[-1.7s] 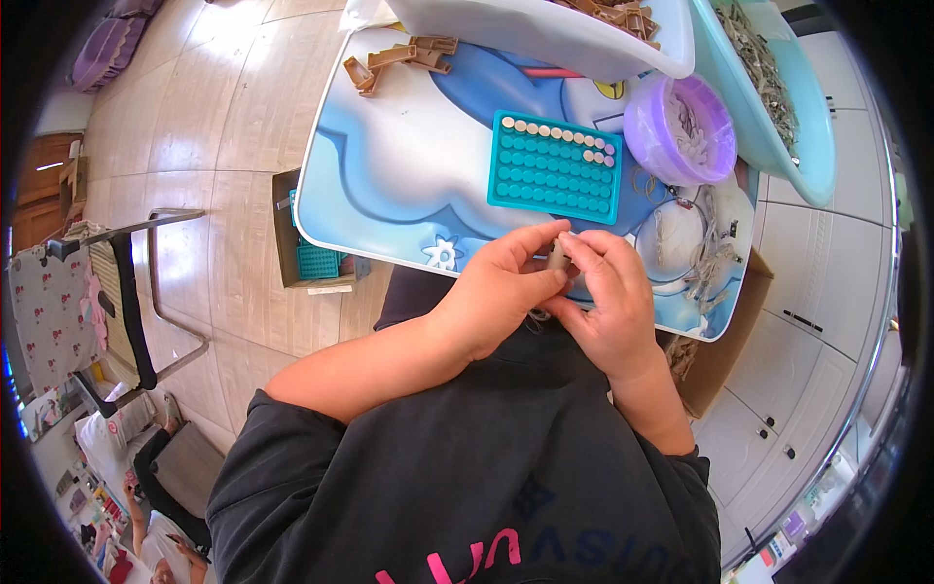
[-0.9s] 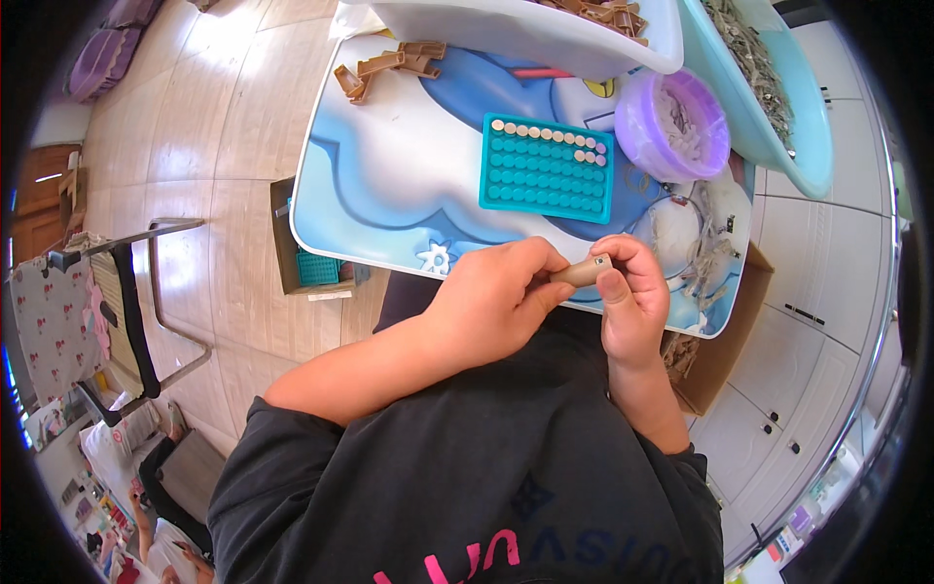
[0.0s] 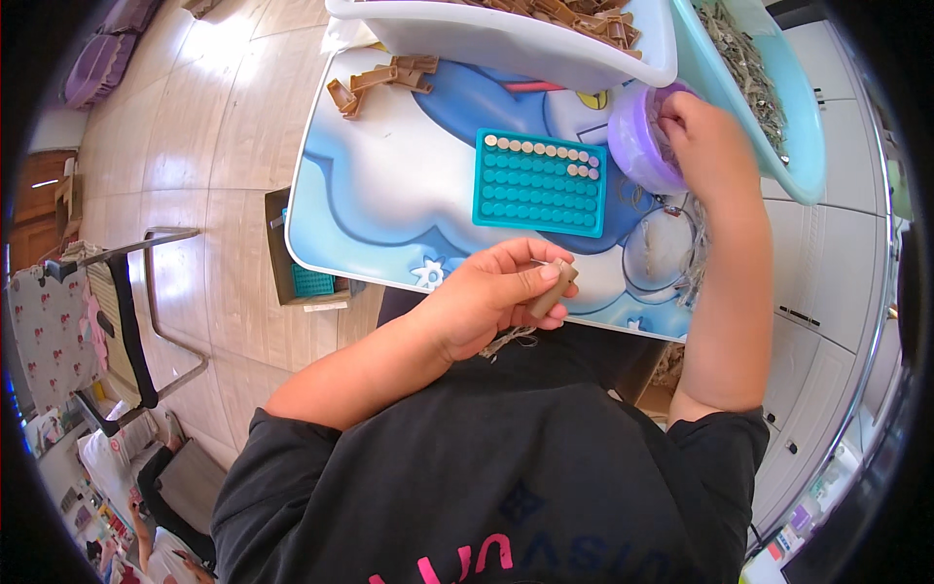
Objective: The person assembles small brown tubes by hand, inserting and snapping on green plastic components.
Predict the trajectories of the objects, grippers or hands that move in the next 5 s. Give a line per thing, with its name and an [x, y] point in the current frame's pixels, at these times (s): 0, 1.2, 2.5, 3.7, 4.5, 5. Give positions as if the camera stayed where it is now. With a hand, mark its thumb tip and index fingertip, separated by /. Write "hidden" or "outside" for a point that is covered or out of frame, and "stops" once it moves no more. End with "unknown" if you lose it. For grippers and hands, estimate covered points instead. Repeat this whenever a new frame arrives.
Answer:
green circuit board with coiled light wire: hidden hidden hidden hidden [664, 231] [556, 292]
left hand: [552, 265]/[570, 260] [547, 258]/[566, 256] [549, 270]/[559, 267] [431, 82]/[424, 64] [469, 175]/[468, 158] [565, 247]/[583, 261]
right hand: [669, 121]/[670, 117] [575, 284]/[586, 277] [571, 285]/[583, 274] [719, 370]/[713, 374] [664, 264]/[670, 257] [563, 360]/[571, 356]

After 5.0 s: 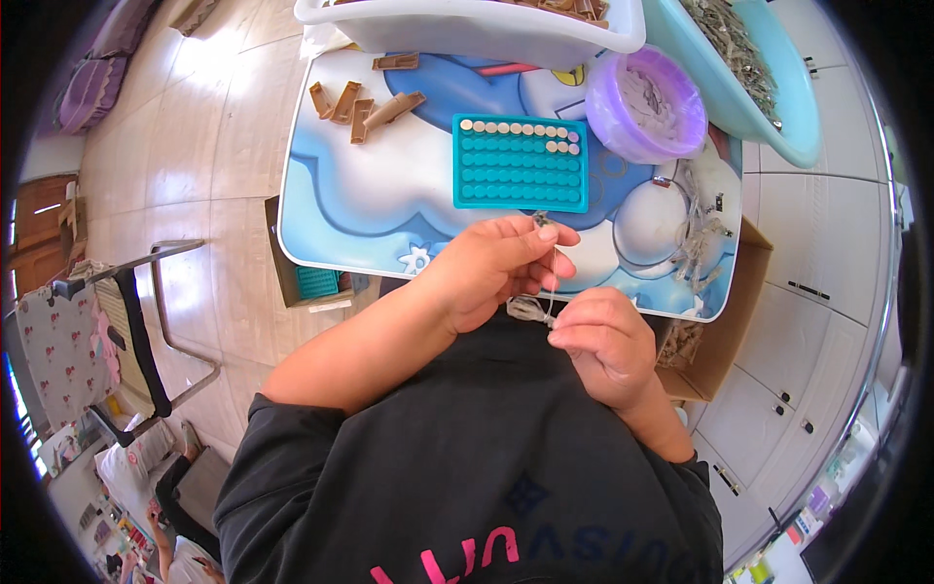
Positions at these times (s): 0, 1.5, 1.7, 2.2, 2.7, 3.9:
brown tube base shell: [395, 61] [395, 61] [428, 98] [524, 228] [532, 253] hidden
green circuit board with coiled light wire: [543, 270] [570, 295] [562, 297] [557, 261] [540, 247] [493, 187]
left hand: [549, 224]/[571, 239] [396, 71]/[400, 55] [402, 71]/[402, 58] [528, 239]/[524, 202] [523, 247]/[541, 225] unknown
right hand: [556, 340]/[561, 335] [572, 280]/[576, 278] [562, 285]/[565, 283] [564, 248]/[557, 251] [555, 243]/[561, 240] [504, 284]/[524, 250]

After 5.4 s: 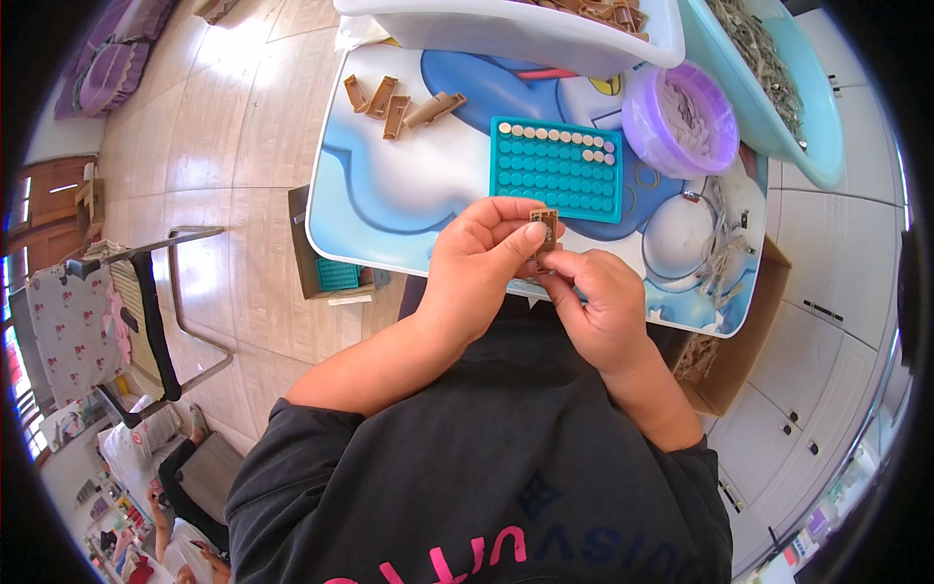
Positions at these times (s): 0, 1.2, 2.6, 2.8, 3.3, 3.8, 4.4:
brown tube base shell: [543, 238] [534, 225] [535, 227] [539, 225] [538, 225] [533, 226] [517, 238]
green circuit board with coiled light wire: [544, 228] [536, 210] [536, 211] [542, 212] [540, 210] [532, 209] [519, 225]
silver button battery: [588, 155] [535, 204] hidden [537, 208] [537, 205] hidden hidden
silver button battery: [598, 156] [598, 156] [539, 215] hidden hidden hidden hidden
silver button battery: [609, 159] [609, 159] [609, 159] [609, 159] [581, 181] [541, 216] hidden
right hand: [549, 278]/[552, 261] [551, 216]/[563, 209] [548, 219]/[558, 209] [588, 186]/[593, 170] [588, 188]/[595, 180] [547, 219]/[555, 207] [468, 129]/[470, 102]

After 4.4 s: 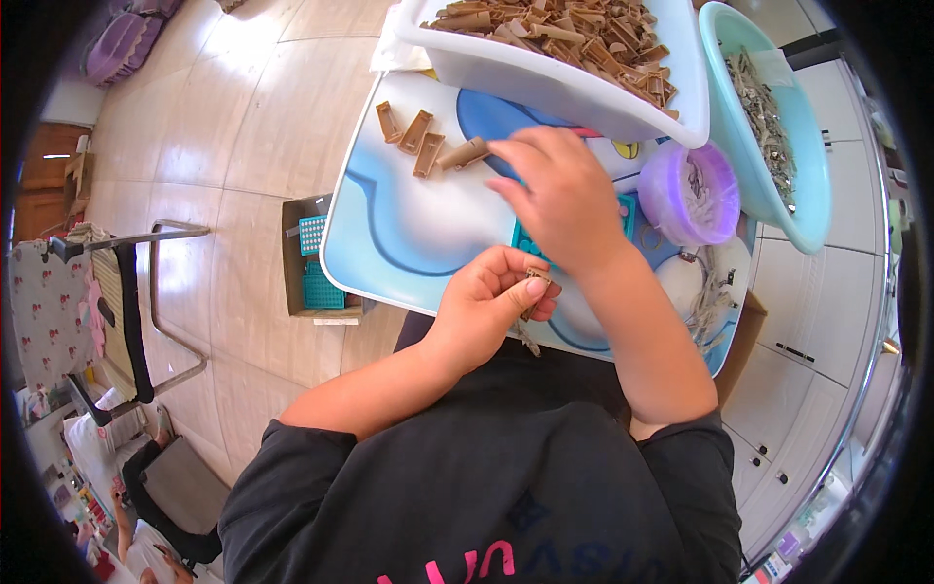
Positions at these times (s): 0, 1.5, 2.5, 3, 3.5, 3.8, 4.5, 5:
brown tube base shell: [533, 289] [558, 336] [580, 350] [594, 369] [611, 370] [605, 358] [592, 339] [595, 334]
brown tube cover shell: [461, 155] [611, 357] [588, 360] [598, 382] [618, 383] [611, 370] [598, 348] [601, 342]
green circuit board with coiled light wire: [536, 277] [555, 348] hidden hidden hidden hidden hidden hidden
left hand: [537, 281]/[541, 268] [562, 308]/[582, 304] [583, 327]/[603, 305] [585, 378]/[593, 296] [590, 378]/[598, 353] [585, 354]/[590, 351] [575, 318]/[584, 327] [582, 334]/[584, 323]
right hand: [498, 180]/[505, 154] [590, 374]/[630, 323] [577, 378]/[611, 337] [607, 385]/[625, 336] [634, 389]/[638, 353] [635, 361]/[626, 342] [615, 349]/[613, 320] [616, 344]/[608, 318]

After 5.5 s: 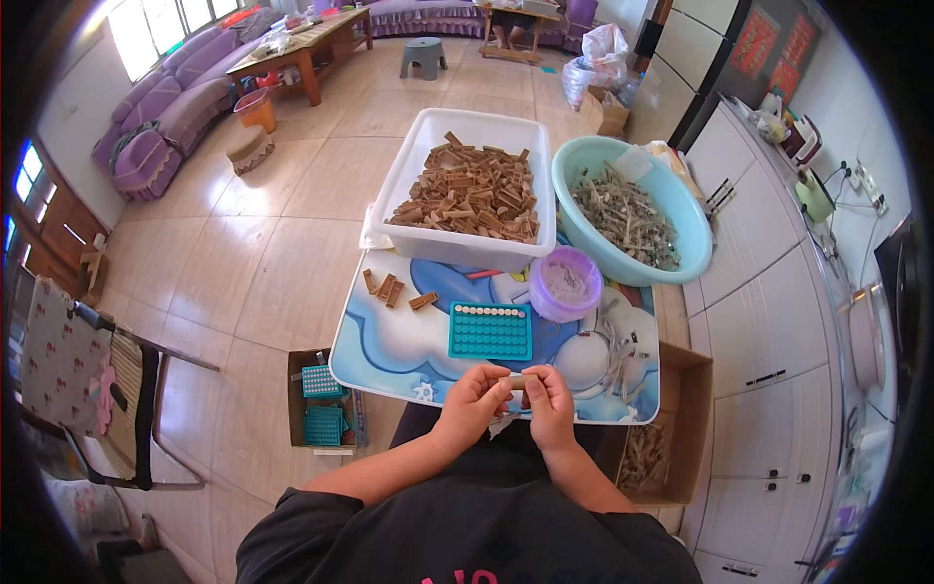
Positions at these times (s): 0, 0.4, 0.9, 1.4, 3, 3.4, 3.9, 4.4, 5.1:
brown tube base shell: [515, 383] [523, 379] [520, 377] [515, 366] [506, 381] [495, 387] [492, 386] [493, 381] [503, 387]
brown tube cover shell: [515, 381] [523, 377] [520, 375] [515, 365] [506, 381] [495, 387] [492, 386] [493, 381] [503, 387]
small clear plastic tab: hidden hidden hidden hidden hidden hidden [570, 270] [566, 292] [519, 378]
left hand: [506, 382]/[509, 380] [513, 389]/[512, 377] [504, 380]/[506, 376] [507, 366]/[510, 361] [502, 376]/[514, 368] [491, 367]/[507, 367] [487, 365]/[506, 365] [485, 361]/[504, 360] [501, 369]/[512, 366]
right hand: [530, 379]/[524, 375] [540, 374]/[531, 363] [532, 371]/[527, 367] [520, 371]/[522, 356] [552, 330]/[552, 317] [572, 282]/[573, 279] [580, 272]/[578, 267] [572, 297]/[576, 296] [528, 385]/[532, 377]

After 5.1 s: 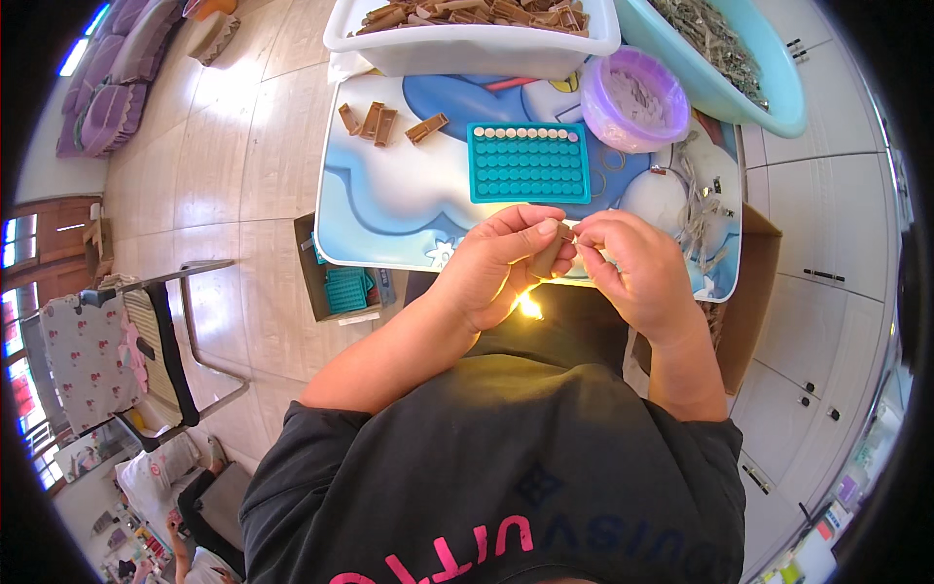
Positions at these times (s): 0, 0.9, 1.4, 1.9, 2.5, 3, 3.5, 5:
brown tube base shell: [550, 250] [557, 253] [552, 234] [580, 243] hidden hidden hidden hidden
brown tube cover shell: [550, 250] [557, 253] [552, 234] [580, 243] hidden hidden hidden hidden
brown tube base shell: [426, 127] [426, 127] [426, 127] [426, 127] [434, 120] [517, 346] [538, 300] [564, 269]
green circuit board with coiled light wire: hidden hidden hidden hidden hidden [718, 187] [727, 195] [573, 272]
left hand: [547, 223]/[562, 217] [555, 221]/[570, 217] [539, 208]/[547, 204] [550, 217]/[555, 214] [425, 137]/[429, 116] [516, 347]/[537, 326] [561, 291]/[579, 300] [575, 281]/[563, 296]
right hand: [586, 249]/[594, 239] [586, 248]/[592, 238] [571, 249]/[594, 245] [586, 261]/[610, 274] [739, 308]/[731, 322] [726, 240]/[721, 220] [732, 195]/[733, 191] [583, 270]/[583, 253]

